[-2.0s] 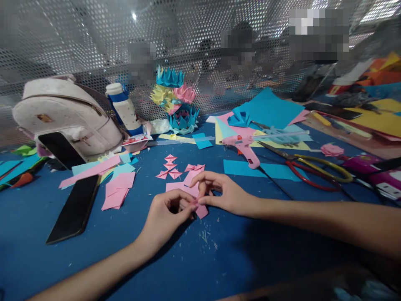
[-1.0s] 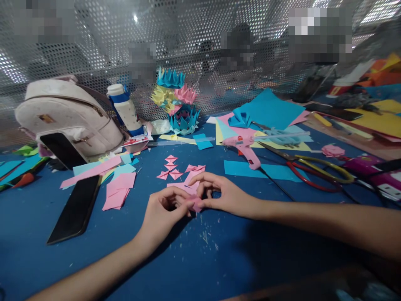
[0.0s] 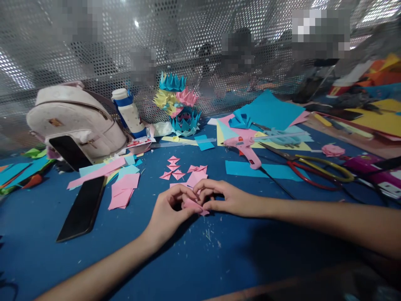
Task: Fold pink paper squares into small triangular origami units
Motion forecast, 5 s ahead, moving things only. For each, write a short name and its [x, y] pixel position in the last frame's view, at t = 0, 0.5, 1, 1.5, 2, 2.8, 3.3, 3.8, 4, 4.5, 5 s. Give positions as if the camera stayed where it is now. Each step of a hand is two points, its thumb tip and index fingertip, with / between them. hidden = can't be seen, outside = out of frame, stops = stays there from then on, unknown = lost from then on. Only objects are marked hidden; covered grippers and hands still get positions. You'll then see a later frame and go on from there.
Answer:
pink paper square for origami: [194, 205] [198, 201] [196, 194] [199, 199] [202, 199] [201, 207] [200, 211] stops
left hand: [203, 207]/[195, 201] [200, 204]/[197, 193] [198, 196]/[194, 197] [190, 198]/[198, 205] [194, 196]/[198, 197] [194, 203]/[195, 202] [194, 208]/[196, 207] [191, 216]/[201, 214] [193, 216]/[202, 217] stops
right hand: [201, 208]/[195, 198] [201, 219]/[190, 189] [201, 195]/[201, 193] [202, 196]/[202, 197] [203, 192]/[201, 195] [204, 203]/[200, 201] [206, 204]/[201, 205] [210, 210]/[204, 214] stops

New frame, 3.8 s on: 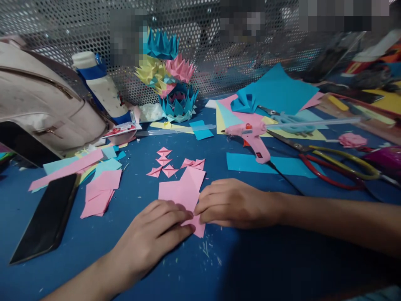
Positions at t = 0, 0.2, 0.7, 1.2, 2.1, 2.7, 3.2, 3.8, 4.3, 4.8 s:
left hand: [183, 234]/[197, 227] [186, 234]/[199, 230] [189, 233]/[198, 230] [188, 235]/[199, 231] [183, 242]/[195, 230] [182, 229]/[195, 228] [185, 239]/[198, 233] [181, 232]/[197, 233] [200, 230]/[195, 217] [189, 208]/[184, 213]
right hand: [208, 223]/[200, 225] [210, 222]/[198, 224] [210, 220]/[198, 225] [210, 222]/[198, 225] [211, 222]/[198, 224] [213, 228]/[198, 225] [208, 224]/[199, 223] [207, 224]/[197, 222] [207, 216]/[196, 219] [205, 228]/[194, 210]

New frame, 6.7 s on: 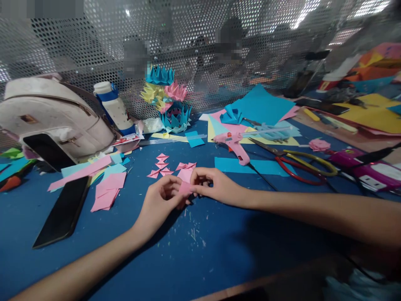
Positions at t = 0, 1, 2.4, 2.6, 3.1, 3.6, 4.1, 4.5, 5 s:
pink paper square for origami: [185, 189] [186, 188] [189, 185] [191, 187] [192, 187] [190, 186] [185, 181] [187, 182] [183, 181]
left hand: [191, 191]/[184, 187] [190, 188]/[189, 189] [188, 182]/[186, 183] [190, 185]/[187, 191] [190, 185]/[188, 192] [185, 183]/[184, 188] [181, 178]/[179, 182] [182, 179]/[181, 181] [185, 182]/[184, 170]
right hand: [186, 190]/[193, 190] [188, 189]/[193, 184] [190, 183]/[194, 177] [189, 188]/[193, 184] [188, 191]/[197, 196] [186, 189]/[198, 193] [186, 184]/[196, 189] [190, 179]/[195, 187] [190, 187]/[191, 187]

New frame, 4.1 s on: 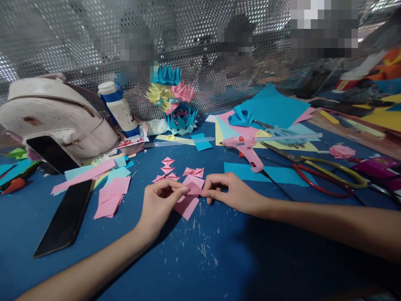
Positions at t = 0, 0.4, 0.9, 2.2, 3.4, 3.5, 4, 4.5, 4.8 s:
pink paper square for origami: [195, 191] [197, 192] [192, 191] [198, 206] [198, 196] [198, 197] [200, 200] [202, 199] [207, 205]
left hand: [190, 188]/[188, 192] [191, 188]/[189, 190] [194, 193]/[193, 179] [195, 211]/[193, 216] [196, 189]/[192, 192] [194, 189]/[193, 194] [198, 197]/[201, 196] [195, 192]/[202, 196] [197, 195]/[198, 197]
right hand: [196, 195]/[207, 200] [200, 189]/[205, 197] [200, 198]/[201, 198] [200, 199]/[204, 205] [204, 190]/[201, 189] [205, 190]/[201, 189] [200, 208]/[204, 198] [201, 191]/[207, 196] [204, 190]/[199, 187]

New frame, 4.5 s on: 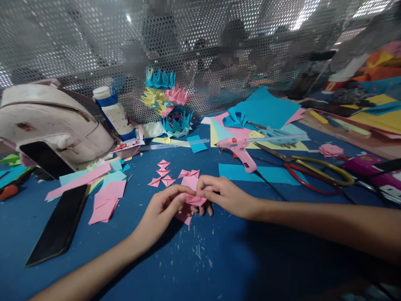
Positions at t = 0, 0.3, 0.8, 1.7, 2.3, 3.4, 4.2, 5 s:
pink paper square for origami: [195, 200] [200, 206] [192, 204] [192, 203] [190, 198] [196, 200] [195, 209] [193, 192]
left hand: [188, 194]/[195, 197] [190, 196]/[192, 198] [195, 197]/[185, 202] [189, 200]/[192, 204] [193, 191]/[190, 198] [186, 190]/[187, 193] [196, 197]/[197, 194] [196, 196]/[188, 199]
right hand: [194, 192]/[200, 197] [197, 191]/[193, 189] [195, 197]/[197, 199] [195, 198]/[197, 198] [193, 197]/[195, 192] [195, 199]/[189, 198] [193, 211]/[195, 213] [194, 194]/[194, 190]

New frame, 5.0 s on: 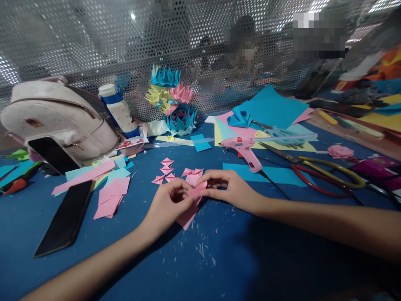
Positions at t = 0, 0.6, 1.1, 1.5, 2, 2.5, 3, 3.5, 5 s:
pink paper square for origami: [197, 191] [198, 194] [199, 196] [200, 199] [202, 200] [203, 201] [204, 200] [203, 201] [197, 197]
left hand: [200, 195]/[193, 198] [201, 193]/[195, 194] [203, 190]/[208, 202] [207, 193]/[212, 202] [209, 198]/[211, 205] [209, 198]/[211, 208] [210, 197]/[211, 207] [213, 203]/[212, 207] [210, 198]/[207, 209]
right hand: [199, 192]/[198, 188] [200, 190]/[204, 190] [201, 193]/[204, 194] [200, 192]/[204, 194] [200, 192]/[204, 194] [198, 193]/[199, 192] [198, 192]/[203, 195] [199, 192]/[203, 194] [195, 194]/[207, 198]

